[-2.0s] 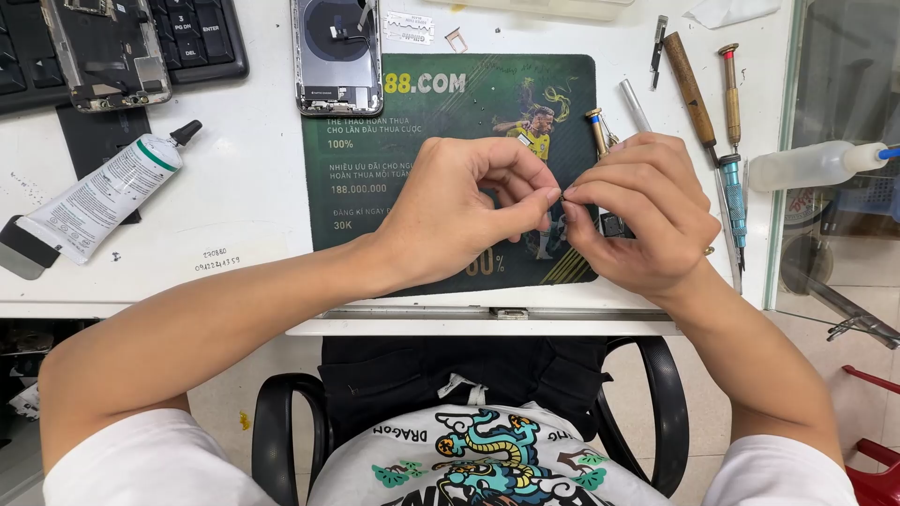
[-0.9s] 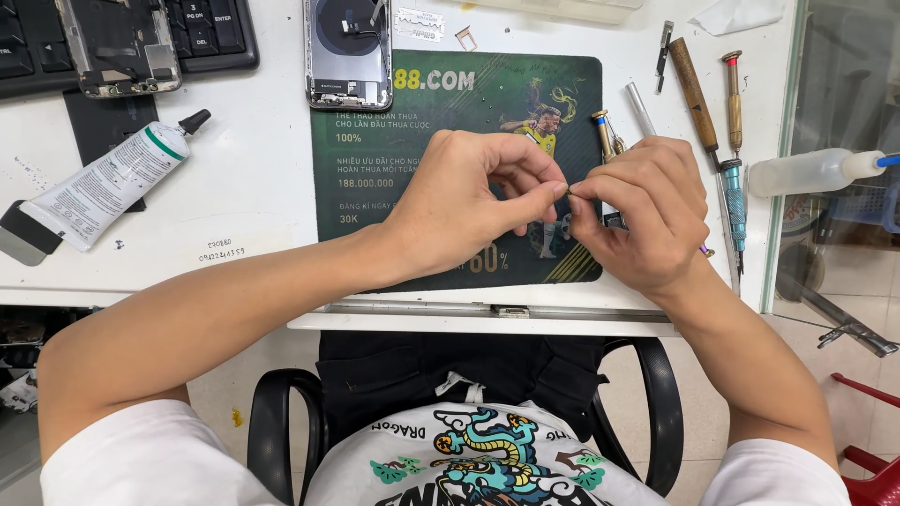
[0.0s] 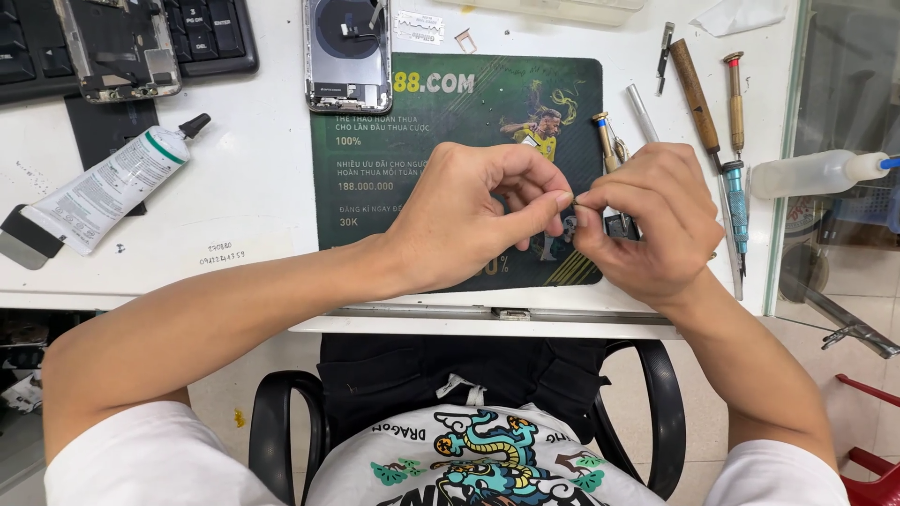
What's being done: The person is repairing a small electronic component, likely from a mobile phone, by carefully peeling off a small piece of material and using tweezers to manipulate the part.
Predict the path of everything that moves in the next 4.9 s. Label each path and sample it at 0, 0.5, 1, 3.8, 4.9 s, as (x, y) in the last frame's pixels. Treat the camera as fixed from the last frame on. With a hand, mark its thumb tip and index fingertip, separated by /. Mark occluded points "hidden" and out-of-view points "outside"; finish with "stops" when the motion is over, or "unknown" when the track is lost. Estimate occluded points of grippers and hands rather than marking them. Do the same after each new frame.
left hand: (566, 201)/(564, 208) (560, 195)/(559, 205) (564, 197)/(560, 207) (126, 281)/(109, 270) (476, 172)/(455, 173)
right hand: (581, 200)/(594, 197) (576, 193)/(591, 195) (578, 194)/(591, 198) (532, 211)/(529, 215) (542, 208)/(542, 202)

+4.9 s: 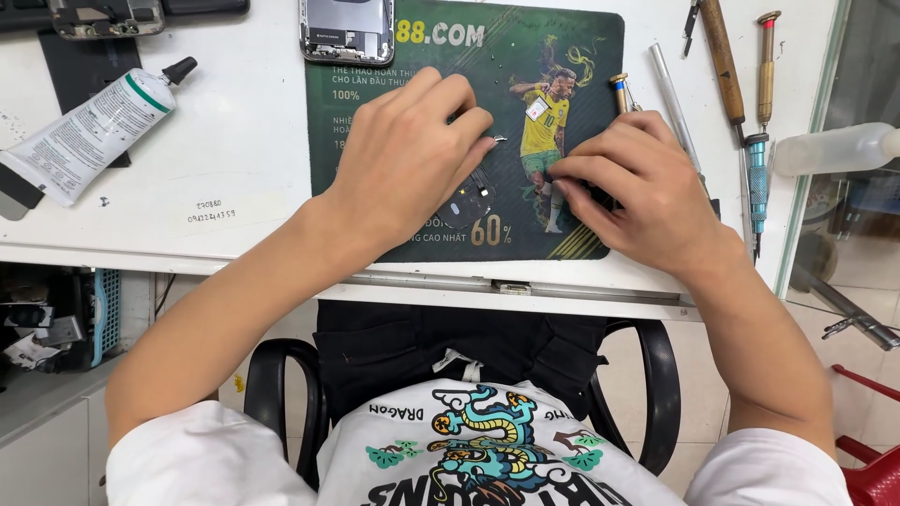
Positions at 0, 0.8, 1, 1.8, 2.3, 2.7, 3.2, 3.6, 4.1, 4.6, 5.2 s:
black wireless charging coil with flex cable: (465, 201) (463, 181) (478, 200) (484, 206) (504, 199) (515, 203) (517, 191) (517, 186) stops
left hand: (487, 136)/(465, 136) (524, 209)/(519, 184) (530, 235)/(529, 212) (532, 232)/(532, 219) (542, 222)/(537, 203) (533, 230)/(532, 224) (530, 217)/(529, 222) stops
right hand: (556, 178)/(557, 171) (567, 189)/(564, 178) (554, 228)/(556, 196) (552, 223)/(550, 208) (553, 218)/(556, 204) (559, 217)/(564, 205) (545, 217)/(552, 208) (545, 206)/(547, 207) stops

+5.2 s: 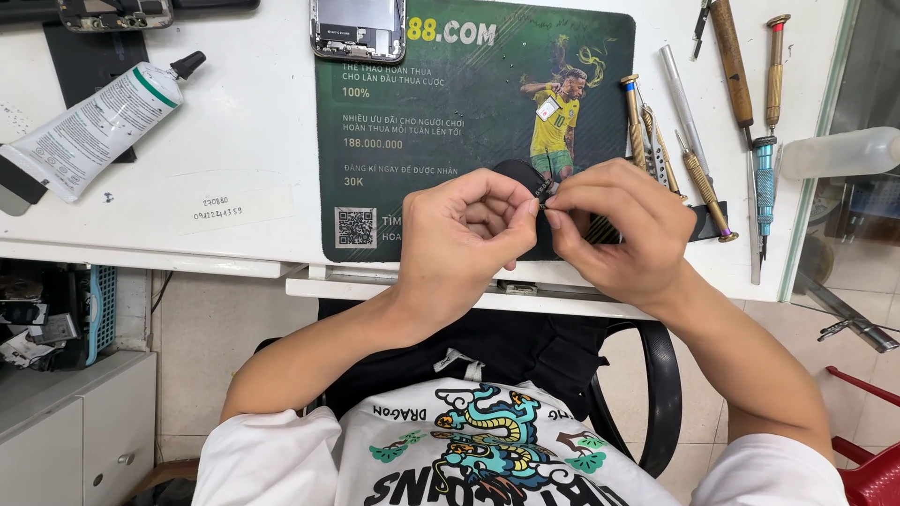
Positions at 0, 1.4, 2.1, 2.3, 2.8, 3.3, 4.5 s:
right hand: (553, 202)/(558, 202) (552, 200)/(555, 203) (549, 194)/(554, 206) (550, 194)/(553, 204) (552, 200)/(549, 201) (547, 200)/(554, 206) (546, 199)/(540, 205)

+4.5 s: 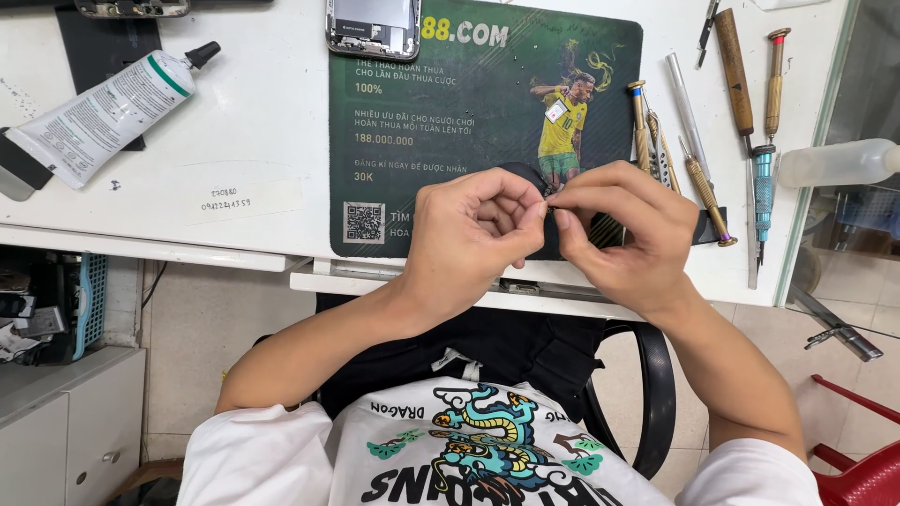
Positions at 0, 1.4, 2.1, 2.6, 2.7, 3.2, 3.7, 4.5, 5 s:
black wireless charging coil with flex cable: (527, 180) (522, 197) (523, 197) (525, 196) (526, 195) (532, 210) (532, 208) (537, 222) (536, 222)
tiny metal phone part: hidden hidden hidden hidden hidden (589, 225) (592, 197) (540, 203) hidden
left hand: (543, 211)/(541, 216) (520, 198)/(518, 209) (520, 197)/(517, 206) (520, 195)/(518, 208) (519, 196)/(518, 208) (528, 209)/(525, 220) stops
right hand: (558, 198)/(552, 204) (580, 181)/(585, 184) (588, 188)/(589, 181) (559, 186)/(552, 182) (556, 188)/(554, 183) (592, 216)/(603, 215) (606, 203)/(605, 199) (552, 198)/(553, 195) (572, 193)/(569, 194)

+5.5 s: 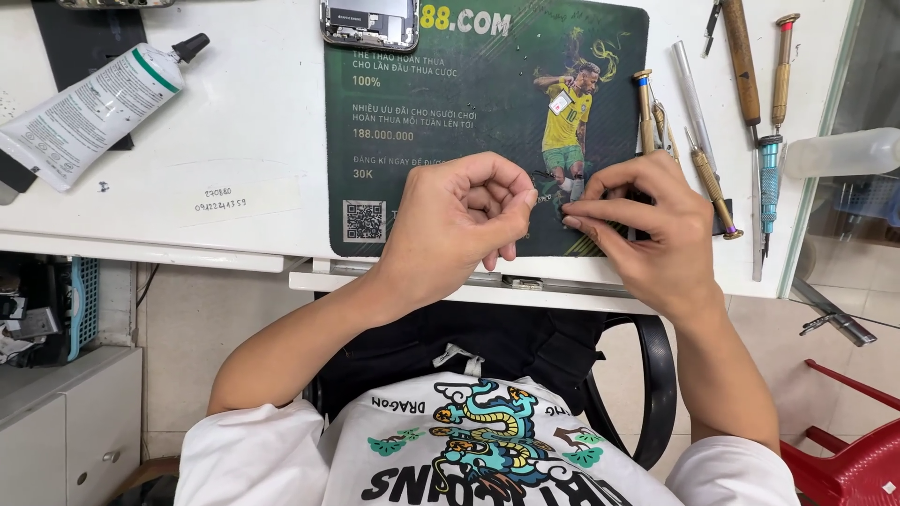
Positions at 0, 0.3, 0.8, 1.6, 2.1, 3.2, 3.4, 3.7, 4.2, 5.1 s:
tiny metal phone part: hidden hidden (538, 198) (533, 196) (534, 196) (577, 215) (585, 219) (549, 205) (543, 200) (539, 205)
right hand: (565, 209)/(564, 209) (568, 211)/(568, 203) (554, 190)/(551, 195) (543, 189)/(543, 195) (547, 189)/(546, 196) (563, 211)/(573, 206) (592, 217)/(593, 210) (566, 201)/(561, 196) (557, 198)/(554, 193) (551, 211)/(554, 198)

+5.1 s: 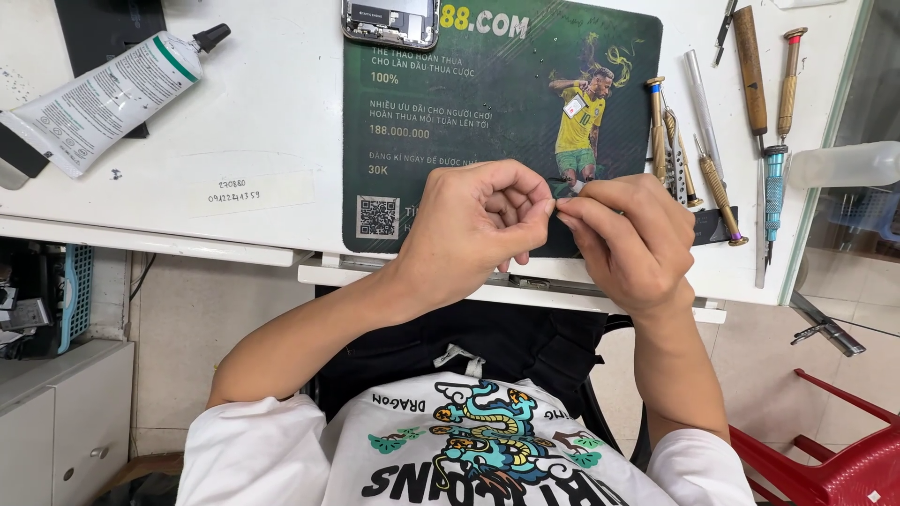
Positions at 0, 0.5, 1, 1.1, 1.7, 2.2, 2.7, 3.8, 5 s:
black wireless charging coil with flex cable: (558, 232) (559, 233) (561, 237) (559, 235) (556, 236) (553, 233) (550, 234) (558, 219) (552, 211)
right hand: (567, 212)/(570, 199) (568, 203)/(572, 203) (569, 205)/(565, 210) (568, 205)/(564, 210) (572, 202)/(563, 195) (567, 199)/(563, 201) (568, 198)/(563, 209) (574, 206)/(574, 214) (566, 211)/(573, 217)

